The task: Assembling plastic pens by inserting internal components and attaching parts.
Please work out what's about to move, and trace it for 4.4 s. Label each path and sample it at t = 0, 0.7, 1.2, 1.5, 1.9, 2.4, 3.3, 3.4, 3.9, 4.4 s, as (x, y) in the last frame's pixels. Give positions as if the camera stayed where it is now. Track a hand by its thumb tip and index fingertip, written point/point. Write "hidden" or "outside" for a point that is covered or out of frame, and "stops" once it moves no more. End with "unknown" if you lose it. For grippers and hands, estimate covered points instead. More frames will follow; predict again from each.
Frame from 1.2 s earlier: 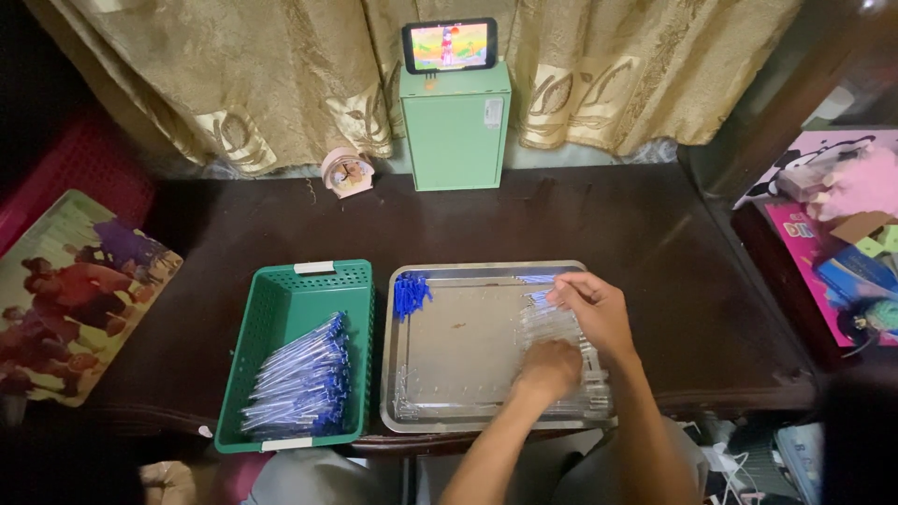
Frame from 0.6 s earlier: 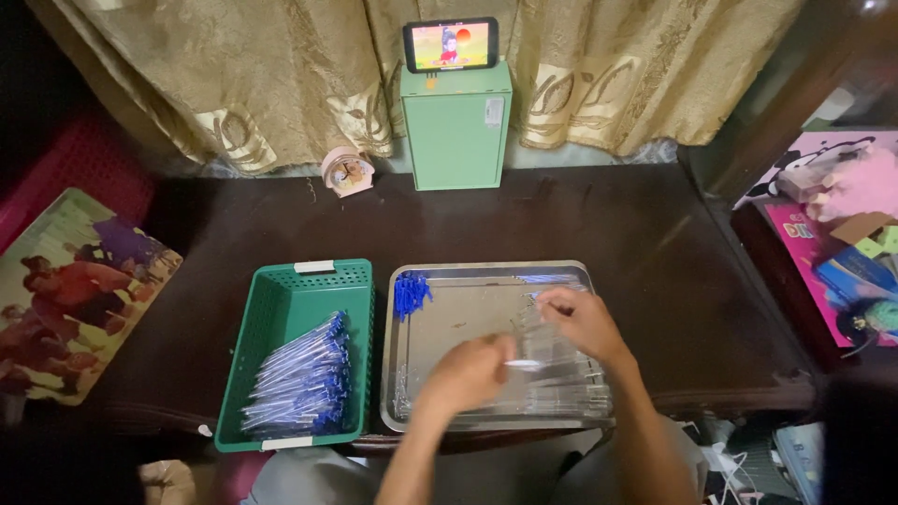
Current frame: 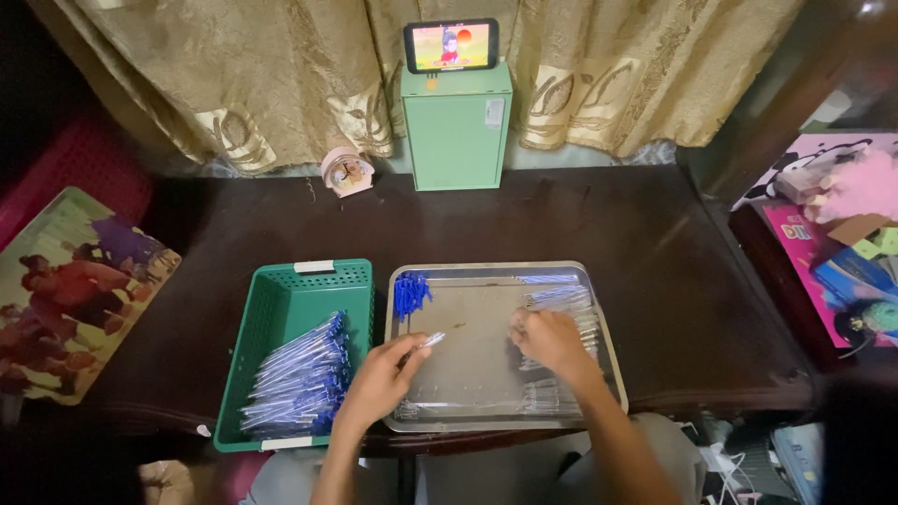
clear pen barrel with white grip: (424, 345) (426, 351) (444, 361) (447, 364) (448, 362) (448, 360) (449, 355) (448, 355) stops
left hand: (426, 355)/(431, 340) (429, 363)/(437, 344) (446, 371)/(453, 357) (450, 372)/(457, 361) (452, 372)/(457, 356) (451, 370)/(457, 352) (449, 364)/(453, 350) (448, 364)/(454, 349) (439, 358)/(445, 350) (440, 359)/(445, 352)
right hand: (512, 336)/(517, 334) (495, 352)/(510, 365) (485, 355)/(474, 346) (487, 348)/(474, 346) (480, 354)/(468, 350) (475, 353)/(464, 350) (480, 339)/(472, 338) (492, 326)/(482, 326) (542, 285)/(540, 276) (546, 285)/(541, 282)

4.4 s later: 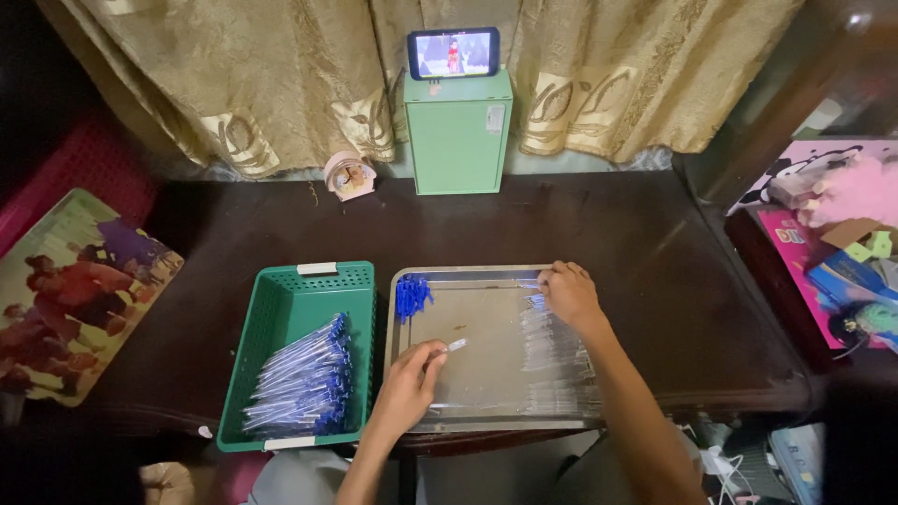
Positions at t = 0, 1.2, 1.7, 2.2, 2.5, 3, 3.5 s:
thin blue ink refill: (539, 285) (511, 312) (491, 341) (489, 345) (492, 349) (455, 349) (444, 343)
right hand: (545, 287)/(540, 285) (506, 314)/(493, 312) (495, 343)/(464, 338) (491, 345)/(469, 341) (485, 352)/(472, 334) (484, 335)/(471, 327) (444, 309)/(437, 292)

